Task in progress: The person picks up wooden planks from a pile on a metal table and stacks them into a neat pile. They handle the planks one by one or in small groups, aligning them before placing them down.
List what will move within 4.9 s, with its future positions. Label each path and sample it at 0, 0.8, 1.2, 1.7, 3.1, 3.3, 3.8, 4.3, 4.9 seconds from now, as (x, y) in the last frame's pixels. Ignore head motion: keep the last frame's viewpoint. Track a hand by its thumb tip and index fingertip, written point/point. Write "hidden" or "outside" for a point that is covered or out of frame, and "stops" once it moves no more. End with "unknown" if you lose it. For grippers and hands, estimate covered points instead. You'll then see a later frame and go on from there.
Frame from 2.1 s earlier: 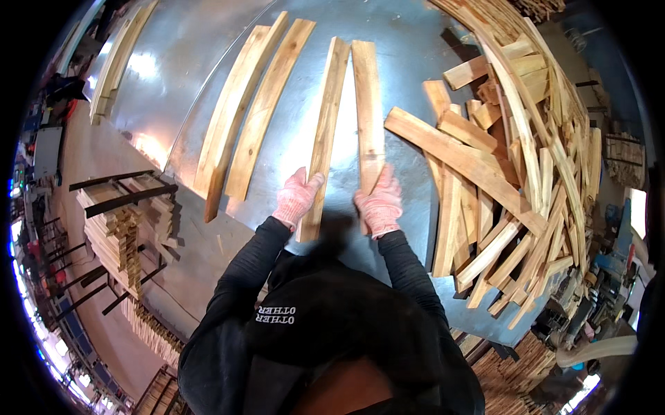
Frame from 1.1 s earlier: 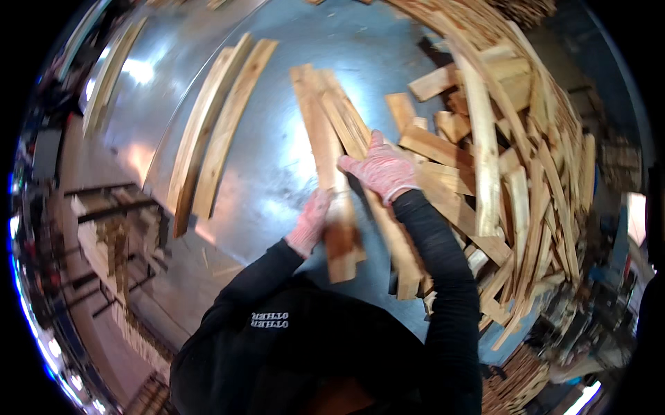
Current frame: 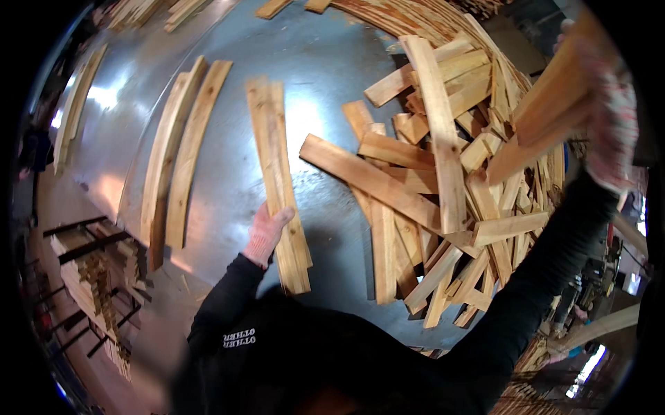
stack of wooden planks: (276, 182) (253, 155) (265, 167) (258, 167) (247, 190) (247, 190) (257, 187) (261, 186) (268, 170)
tan wooden plank: (545, 109) (272, 212) hidden hidden hidden hidden hidden hidden hidden
wide pale plank: (442, 130) (442, 130) (442, 130) (400, 164) hidden hidden hidden hidden hidden
light brown plank: hidden hidden hidden hidden (317, 195) (285, 184) (287, 185) hidden hidden
flat knotty plank: (191, 148) (191, 148) (191, 148) (191, 148) (191, 148) (191, 148) (212, 152) hidden hidden
bundle of long planks: (164, 156) (164, 156) (164, 156) (164, 156) (164, 156) (164, 172) (195, 159) (171, 165) (163, 154)
wide brown plank: (387, 190) (387, 190) (387, 190) (387, 190) (387, 190) (387, 190) (387, 190) (370, 190) (380, 188)
left hand: (289, 209)/(285, 202) (263, 180)/(238, 155) (267, 224)/(243, 191) (257, 221)/(226, 185) (187, 198)/(139, 186) (171, 204)/(142, 192) (218, 207)/(184, 183) (173, 207)/(149, 181) (273, 218)/(242, 181)
right hand: (594, 40)/(571, 23) (298, 106)/(314, 126) (337, 103)/(370, 78) (402, 163)/(389, 164) (311, 170)/(328, 182) (271, 174)/(295, 179) (272, 180)/(298, 167) (376, 205)/(367, 167) (375, 201)/(380, 183)

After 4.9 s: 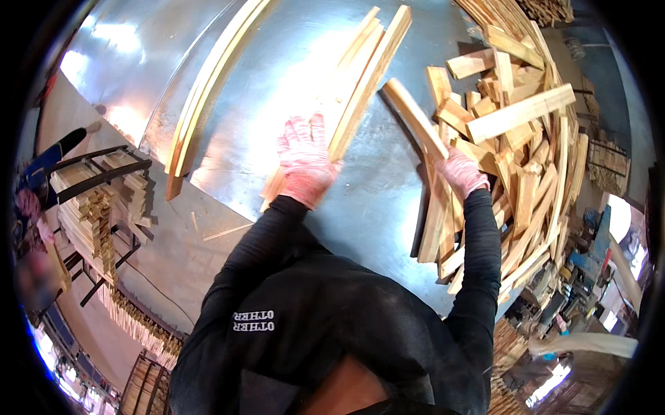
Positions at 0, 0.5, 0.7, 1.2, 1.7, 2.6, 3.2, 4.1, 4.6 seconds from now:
stack of wooden planks: (338, 109) (330, 113) (320, 114) (321, 110) (321, 110) (306, 111) (307, 113) (310, 123) (312, 115)
wide brown plank: (442, 150) (399, 145) (352, 123) hidden hidden hidden hidden hidden hidden
broad light plank: (519, 113) (519, 113) (519, 113) (517, 121) (435, 162) (365, 172) (286, 101) stops
golden wooden plank: hidden hidden hidden hidden (438, 187) (417, 196) (404, 183) (372, 133) hidden
golden knotty plank: hidden hidden hidden hidden hidden (424, 152) (424, 152) (418, 131) (402, 190)
left hand: (338, 160)/(313, 115) (321, 173)/(311, 129) (322, 189)/(299, 141) (367, 185)/(354, 133) (390, 188)/(382, 178) (305, 182)/(282, 150) (309, 193)/(292, 157) (345, 173)/(351, 145) (330, 159)/(325, 128)
right hand: (438, 161)/(441, 146) (413, 103)/(410, 109) (367, 82)/(374, 95) (483, 136)/(479, 123) (418, 221)/(448, 206) (333, 215)/(344, 203) (403, 216)/(428, 192) (434, 192)/(460, 169) (398, 232)/(414, 214)

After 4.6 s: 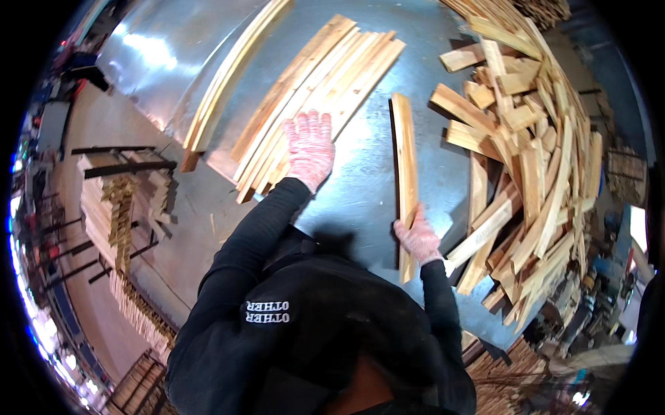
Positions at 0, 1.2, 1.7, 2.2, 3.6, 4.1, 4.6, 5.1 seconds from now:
stack of wooden planks: (312, 104) (329, 118) outside (322, 123) (319, 136) (319, 142) (322, 131) (325, 143)
thin reddish plank: hidden hidden hidden hidden hidden (290, 152) (406, 80) (406, 48)
left hand: (329, 144)/(323, 114) (329, 86)/(318, 67) outside (295, 128)/(288, 112) (276, 176)/(269, 155) (282, 241)/(261, 228) (259, 241)/(265, 234) (282, 218)/(288, 216)
right hand: (400, 222)/(417, 206) (367, 94)/(393, 97) outside (334, 165)/(361, 140) (298, 33)/(319, 13) (304, 40)/(324, 21) outside (350, 20)/(352, 16)

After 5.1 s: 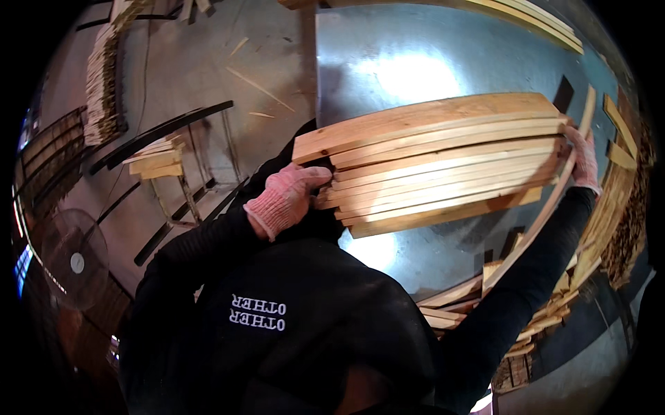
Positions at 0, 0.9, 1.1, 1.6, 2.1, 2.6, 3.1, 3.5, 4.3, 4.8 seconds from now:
stack of wooden planks: (436, 161) (447, 155) (447, 155) (447, 155) (459, 157) (456, 130) (467, 152) (466, 177) (458, 238) (485, 127)
bundle of long planks: (478, 8) (478, 8) (478, 8) outside (474, 8) (474, 8) (474, 8) (474, 8) (474, 8) (481, 1)
thin reddish plank: (556, 192) (571, 220) (576, 275) (427, 247) (425, 226) (422, 273) (308, 352) (320, 322) hidden hidden
orange-brown plank: hidden (461, 161) (478, 187) hidden hidden hidden hidden hidden hidden hidden
left hand: (323, 171)/(328, 169) (326, 199)/(319, 168) (326, 196)/(339, 174) (355, 4)/outside (424, 149)/(428, 91) (368, 201)/(371, 185) (385, 172)/(388, 150) (395, 257)/(414, 251) (409, 234)/(437, 233) (404, 11)/outside
right hand: (569, 125)/(572, 121) (595, 154)/(609, 134) (619, 234)/(635, 223) (440, 229)/(468, 237) (448, 213)/(462, 201) (426, 282)/(434, 250) (304, 334)/(301, 345) (325, 326)/(318, 319) (345, 352)/(360, 353) (423, 140)/(461, 158)

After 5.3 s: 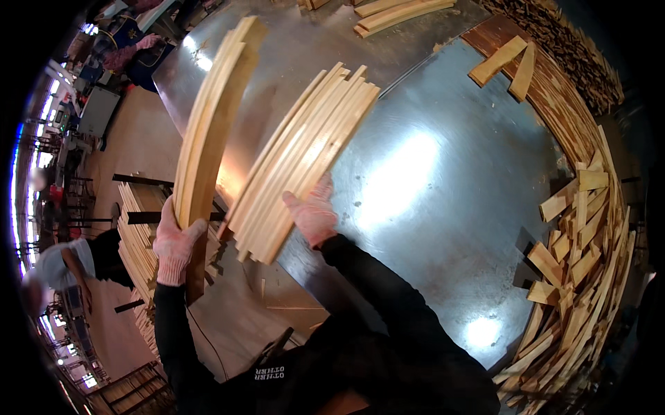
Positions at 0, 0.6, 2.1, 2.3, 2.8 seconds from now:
stack of wooden planks: (296, 156) (260, 115) stops
bundle of long planks: (208, 140) (332, 143) (324, 188) stops
brown grained plank: hidden hidden (482, 305) (473, 301) (433, 279)
narrow tan plank: hidden hidden (588, 274) (581, 280) (494, 313)
left hand: (200, 221)/(175, 193) (286, 223)/(269, 187) (483, 297)/(486, 298) (454, 300)/(481, 307) (423, 303)/(408, 294)
right hand: (287, 195)/(331, 173) (379, 211)/(387, 193) (562, 325)/(581, 314) (550, 337)/(574, 320) (510, 295)/(512, 290)

